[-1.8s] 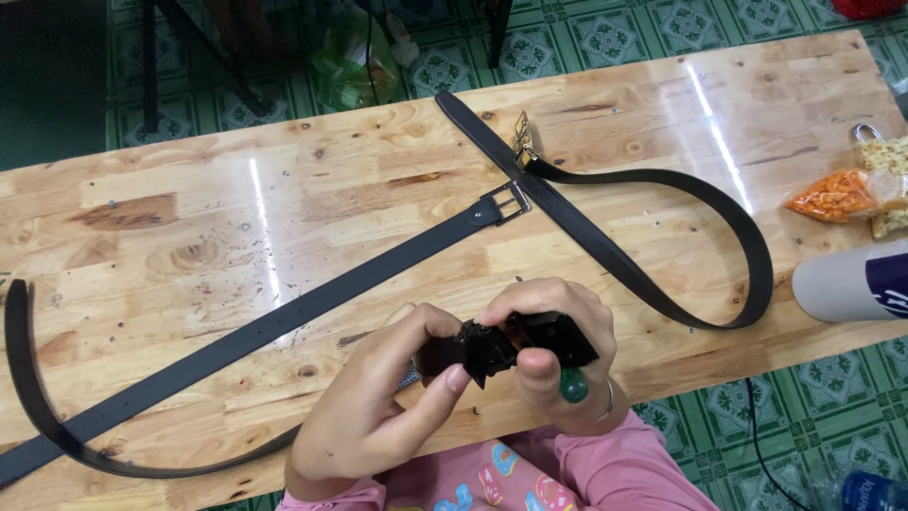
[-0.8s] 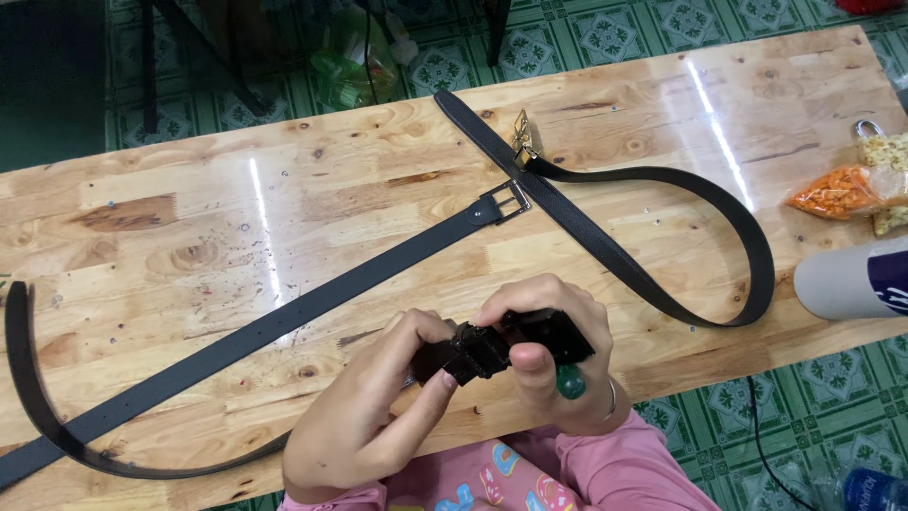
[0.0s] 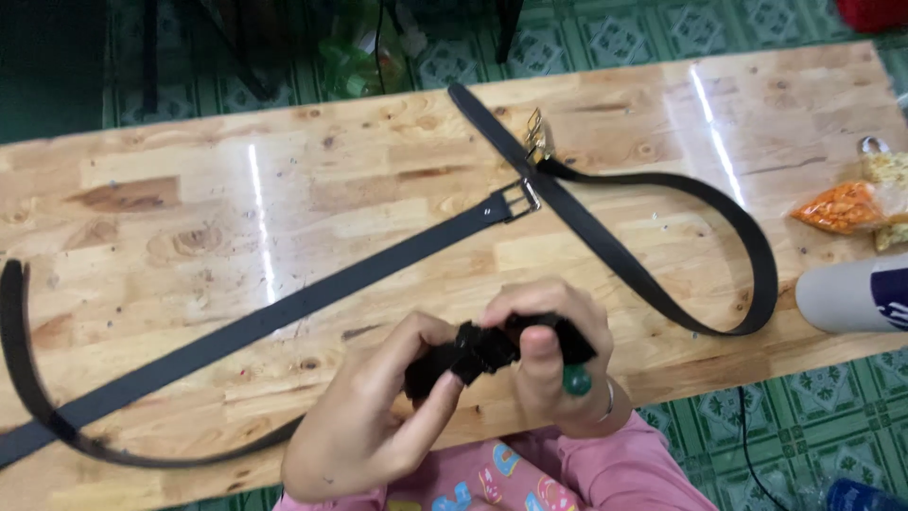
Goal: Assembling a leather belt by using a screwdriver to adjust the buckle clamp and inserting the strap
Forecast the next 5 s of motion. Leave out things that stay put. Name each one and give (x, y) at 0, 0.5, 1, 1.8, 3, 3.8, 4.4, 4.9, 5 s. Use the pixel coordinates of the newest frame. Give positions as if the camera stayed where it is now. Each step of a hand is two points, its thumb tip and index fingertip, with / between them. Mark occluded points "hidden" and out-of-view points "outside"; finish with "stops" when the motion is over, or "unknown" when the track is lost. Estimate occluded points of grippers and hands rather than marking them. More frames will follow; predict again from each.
black leather belt with black clamp buckle: (472, 353) (466, 369) (473, 377) (479, 383) (481, 350) (492, 358) (522, 333) (527, 359) (524, 357)
green-handled screwdriver: (576, 379) (569, 395) (568, 412) (571, 430) (555, 389) (570, 401) (595, 395) (624, 402) (635, 359)
left hand: (457, 372)/(459, 359) (444, 396)/(421, 371) (453, 398)/(438, 362) (468, 404)/(477, 332) (497, 383)/(502, 340) (511, 388)/(506, 379) (536, 347)/(535, 339) (545, 384)/(534, 360) (536, 378)/(527, 359)
right hand: (536, 334)/(502, 320) (529, 352)/(485, 337) (525, 374)/(485, 342) (520, 398)/(474, 356) (511, 345)/(490, 312) (525, 365)/(475, 317) (577, 350)/(541, 292) (619, 388)/(548, 320) (626, 368)/(538, 306)

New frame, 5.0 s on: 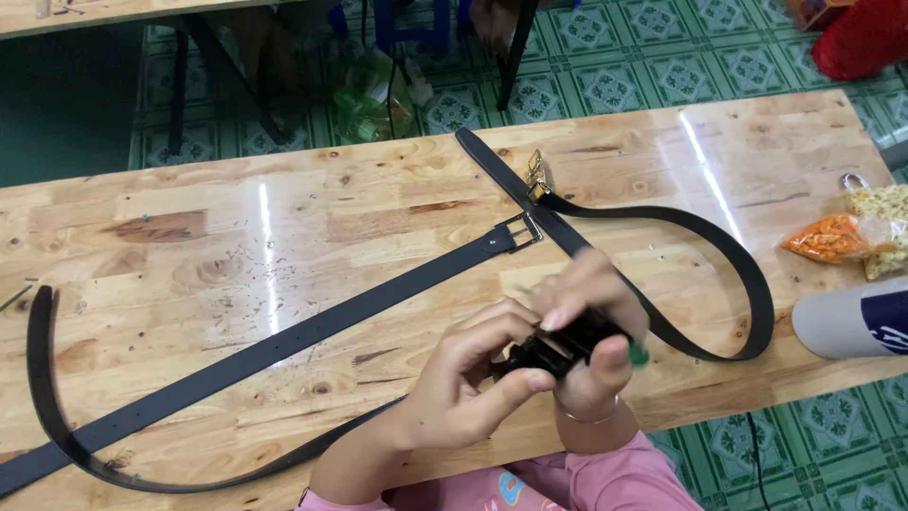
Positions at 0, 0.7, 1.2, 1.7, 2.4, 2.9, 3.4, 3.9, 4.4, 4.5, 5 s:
black leather belt with black clamp buckle: (536, 356) (484, 308) (505, 327) (511, 315) (521, 335) stops
green-handled screwdriver: (637, 353) (560, 315) (563, 354) (622, 334) (610, 359) (611, 369) (612, 370) (613, 376) (607, 383) (607, 386) (604, 395)
left hand: (548, 375)/(538, 361) (483, 335)/(491, 303) (487, 359)/(506, 304) (512, 342)/(527, 313) (524, 361)/(522, 350) (524, 361)/(521, 357) stops
right hand: (629, 359)/(548, 311) (503, 349)/(471, 265) (534, 347)/(471, 271) (597, 301)/(521, 274) (564, 325)/(520, 282) (566, 334)/(522, 290) (570, 332)/(520, 288) (568, 334)/(525, 288) (563, 341)/(526, 291) (562, 341)/(527, 290) (559, 356)/(524, 298)

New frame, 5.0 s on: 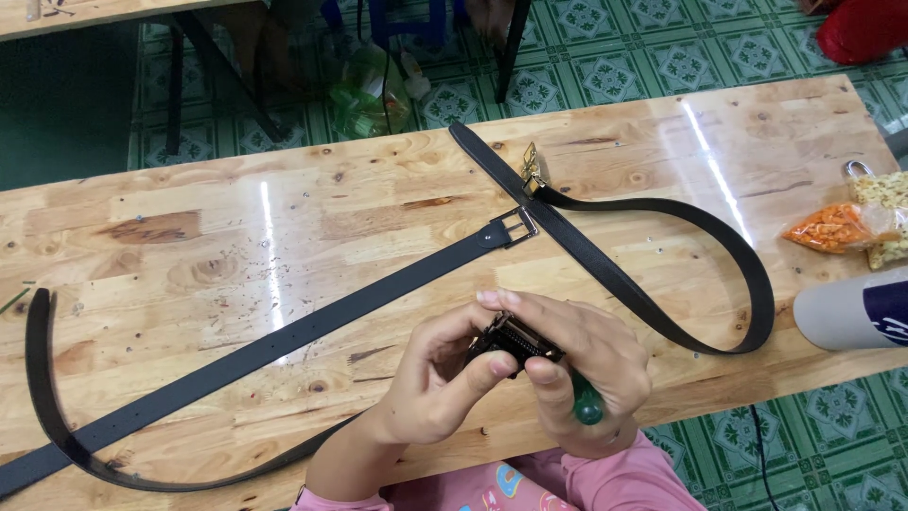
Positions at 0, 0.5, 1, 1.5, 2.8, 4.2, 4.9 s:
black leather belt with black clamp buckle: (508, 339) (507, 337) (507, 345) (491, 331) (392, 356) (458, 369) (447, 368)
green-handled screwdriver: (586, 400) (581, 399) (590, 400) (570, 353) (527, 380) (555, 392) (548, 393)
left hand: (509, 358)/(508, 362) (508, 354)/(507, 358) (512, 361)/(503, 363) (482, 332)/(505, 319) (391, 364)/(425, 327) (459, 374)/(471, 365) (483, 386)/(451, 372)
right hand: (540, 361)/(507, 301) (532, 362)/(505, 303) (535, 368)/(507, 311) (493, 366)/(478, 288) (434, 398)/(453, 323) (470, 406)/(463, 341) (457, 410)/(454, 344)

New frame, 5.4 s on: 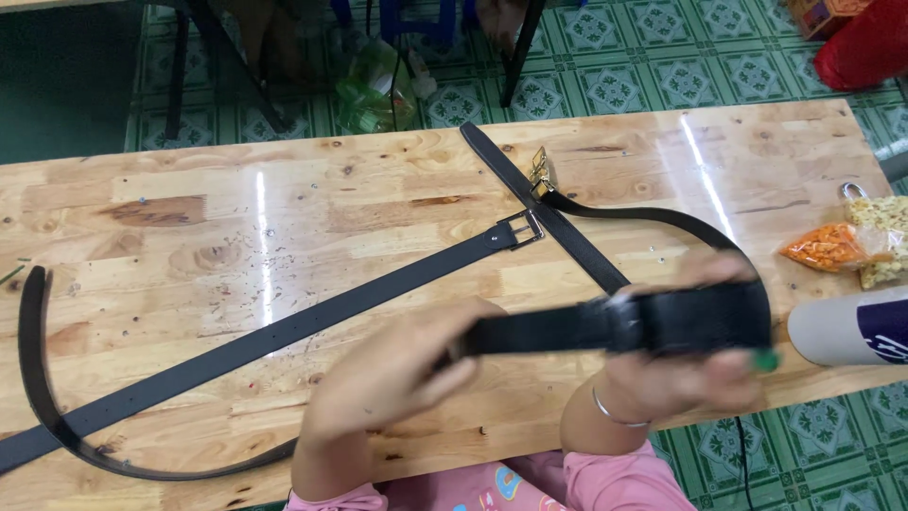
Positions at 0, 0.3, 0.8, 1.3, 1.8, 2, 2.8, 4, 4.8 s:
black leather belt with black clamp buckle: (553, 329) (524, 286) (478, 287) (395, 269) (399, 271) (391, 284) (542, 336) (502, 351) (501, 341)
green-handled screwdriver: (762, 361) (809, 312) (816, 302) (831, 307) (820, 282) (814, 270) (646, 366) (587, 348) (622, 346)
left hand: (473, 362)/(501, 317) (380, 335)/(410, 290) (336, 306)/(378, 277) (271, 286)/(283, 270) (365, 275)/(373, 274) (357, 289)/(362, 286) (540, 364)/(544, 300) (506, 367)/(504, 331) (494, 368)/(505, 314)
right hand: (738, 341)/(749, 345) (904, 300)/(897, 224) outside/(869, 255) (798, 256)/(805, 238) (803, 214)/(817, 216) (789, 205)/(804, 206) (583, 378)/(564, 295) (515, 388)/(494, 322) (532, 370)/(525, 309)

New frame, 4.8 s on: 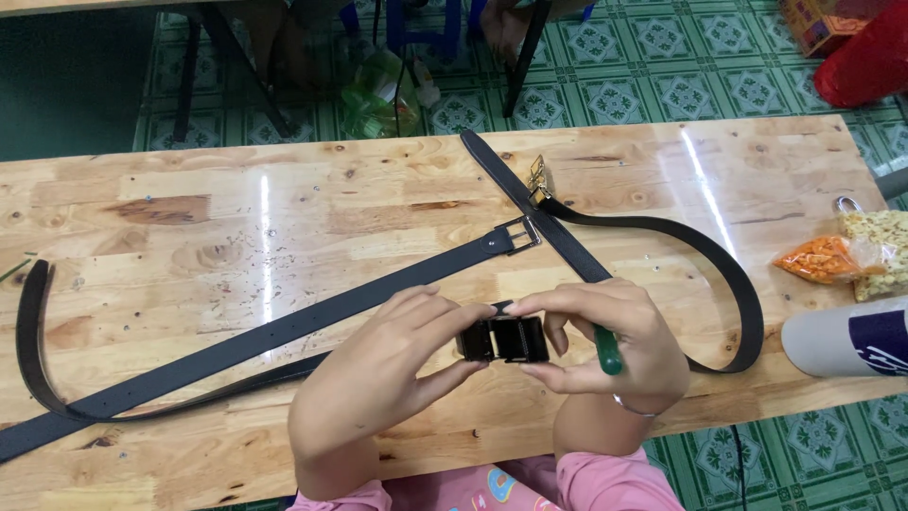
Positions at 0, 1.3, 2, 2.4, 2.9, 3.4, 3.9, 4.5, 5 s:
black leather belt with black clamp buckle: (490, 341) (474, 344) (472, 352) (477, 333) (490, 348) (465, 315) (468, 317) (476, 292) (488, 325)
green-handled screwdriver: (606, 346) (595, 344) (574, 350) (595, 349) (587, 355) (574, 327) (549, 318) (587, 321) (576, 335)
left hand: (482, 367)/(494, 315) (485, 368)/(465, 324) (482, 378)/(459, 333) (480, 365)/(472, 317) (505, 382)/(510, 313) (471, 351)/(457, 295) (467, 344)/(456, 289) (473, 321)/(459, 269) (487, 354)/(476, 298)
right hand: (519, 370)/(512, 310) (511, 375)/(512, 312) (497, 382)/(493, 320) (517, 363)/(514, 304) (493, 383)/(499, 318) (493, 348)/(503, 285) (487, 331)/(478, 279) (506, 313)/(526, 268) (491, 364)/(496, 291)

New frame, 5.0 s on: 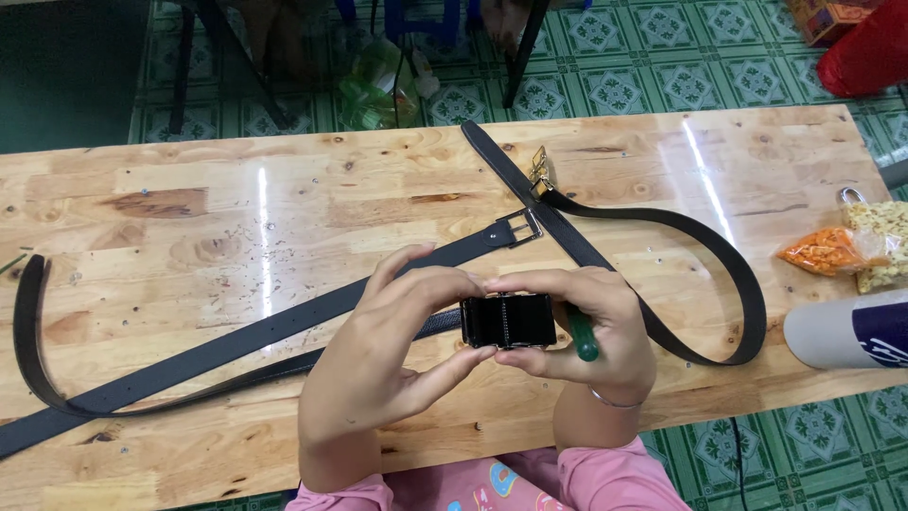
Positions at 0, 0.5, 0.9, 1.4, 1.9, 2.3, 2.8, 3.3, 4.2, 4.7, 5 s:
black leather belt with black clamp buckle: (491, 321) (487, 324) (482, 329) (489, 348) (488, 354) (494, 355) (494, 363) (481, 353) (487, 352) (497, 322) (477, 303)
green-handled screwdriver: (580, 331) (575, 334) (580, 335) (591, 342) (591, 342) (588, 345) (584, 351) (587, 343) (580, 348) (611, 312) (563, 309)
left hand: (490, 350)/(479, 293) (487, 350)/(471, 297) (483, 353)/(475, 301) (490, 369)/(476, 322) (482, 372)/(475, 331) (486, 373)/(478, 327) (493, 386)/(477, 330) (486, 373)/(471, 320) (499, 369)/(489, 318) (497, 360)/(488, 299) (482, 326)/(473, 268)
right hand: (493, 360)/(498, 286) (484, 363)/(492, 290) (491, 367)/(494, 292) (510, 383)/(500, 303) (512, 390)/(501, 310) (505, 388)/(494, 312) (495, 396)/(490, 325) (517, 396)/(512, 314) (517, 400)/(507, 319) (562, 349)/(535, 263) (505, 337)/(498, 239)

